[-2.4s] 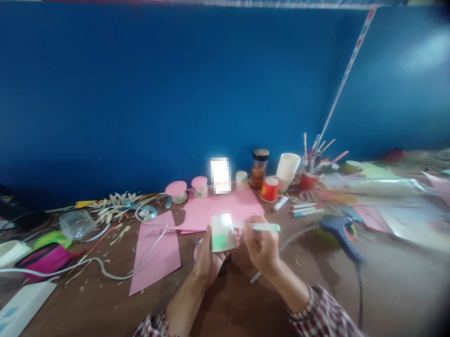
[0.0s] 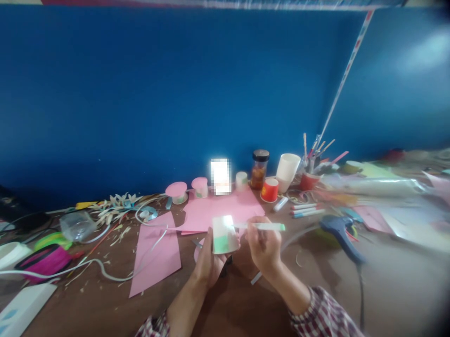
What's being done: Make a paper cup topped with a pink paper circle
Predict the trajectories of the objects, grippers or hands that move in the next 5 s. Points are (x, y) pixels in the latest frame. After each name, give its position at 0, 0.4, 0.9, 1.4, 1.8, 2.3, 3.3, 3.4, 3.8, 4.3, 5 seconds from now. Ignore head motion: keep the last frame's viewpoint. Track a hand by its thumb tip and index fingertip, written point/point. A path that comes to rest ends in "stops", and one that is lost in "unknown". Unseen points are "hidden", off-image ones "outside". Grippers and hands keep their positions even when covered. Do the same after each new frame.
white marker with green end: (263, 226) (261, 227) (260, 228) (261, 229) (259, 230) (260, 227) (262, 230) (261, 232) (259, 230) (250, 255) (254, 242)
left hand: (215, 225)/(229, 228) (216, 225)/(230, 227) (215, 223)/(228, 225) (215, 223)/(228, 223) (214, 224)/(227, 223) (214, 224)/(228, 227) (219, 228)/(225, 225) (221, 228)/(225, 224) (223, 229)/(225, 225) stops
right hand: (250, 224)/(246, 227) (249, 225)/(246, 227) (248, 226)/(245, 230) (247, 228)/(244, 232) (246, 228)/(244, 232) (248, 225)/(245, 228) (248, 228)/(244, 228) (246, 229)/(242, 229) (245, 227)/(241, 227) (237, 245)/(231, 244) (241, 236)/(234, 236)

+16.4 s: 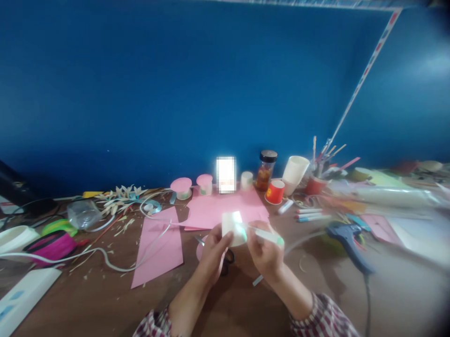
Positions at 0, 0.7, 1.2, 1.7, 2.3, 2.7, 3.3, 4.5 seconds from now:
white paper cup with green coloring: (233, 228) (233, 228) (232, 227) (232, 228) (231, 227) (232, 227) (219, 223) (223, 221)
white marker with green end: (266, 235) (265, 234) (265, 236) (263, 237) (265, 235) (266, 234) (278, 220) (269, 219)
left hand: (233, 231)/(233, 223) (231, 231)/(232, 222) (231, 231)/(232, 222) (231, 231)/(232, 222) (231, 231)/(230, 221) (230, 230)/(230, 220) (212, 224)/(221, 220) (213, 221)/(221, 221)
right hand: (251, 229)/(247, 229) (251, 229)/(246, 229) (250, 230)/(245, 231) (248, 232)/(244, 232) (250, 229)/(246, 229) (252, 228)/(247, 229) (266, 214)/(263, 221) (258, 216)/(257, 213)

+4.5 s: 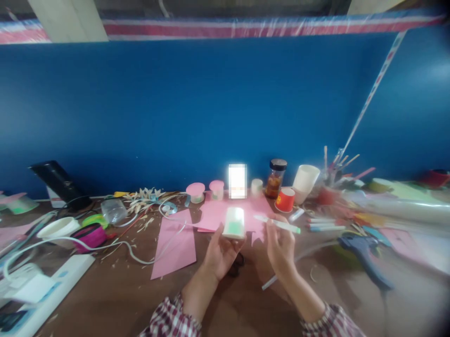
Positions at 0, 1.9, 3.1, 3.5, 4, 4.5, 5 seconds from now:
white paper cup with green coloring: (234, 224) (234, 222) (228, 223) (222, 226) stops
white marker with green end: (278, 224) (259, 237) (262, 223) (255, 216) (252, 228) (251, 236) (273, 239)
left hand: (225, 223)/(232, 223) (237, 233)/(237, 233) (235, 235)/(235, 231) (228, 234)/(228, 233) (227, 233)/(226, 234) (229, 236)/(228, 235) (227, 233)/(227, 231)
right hand: (268, 219)/(267, 217) (249, 236)/(247, 233) (256, 230)/(248, 224) (250, 233)/(243, 229) (251, 232)/(244, 226) (251, 243)/(243, 236) (264, 237)/(258, 233)

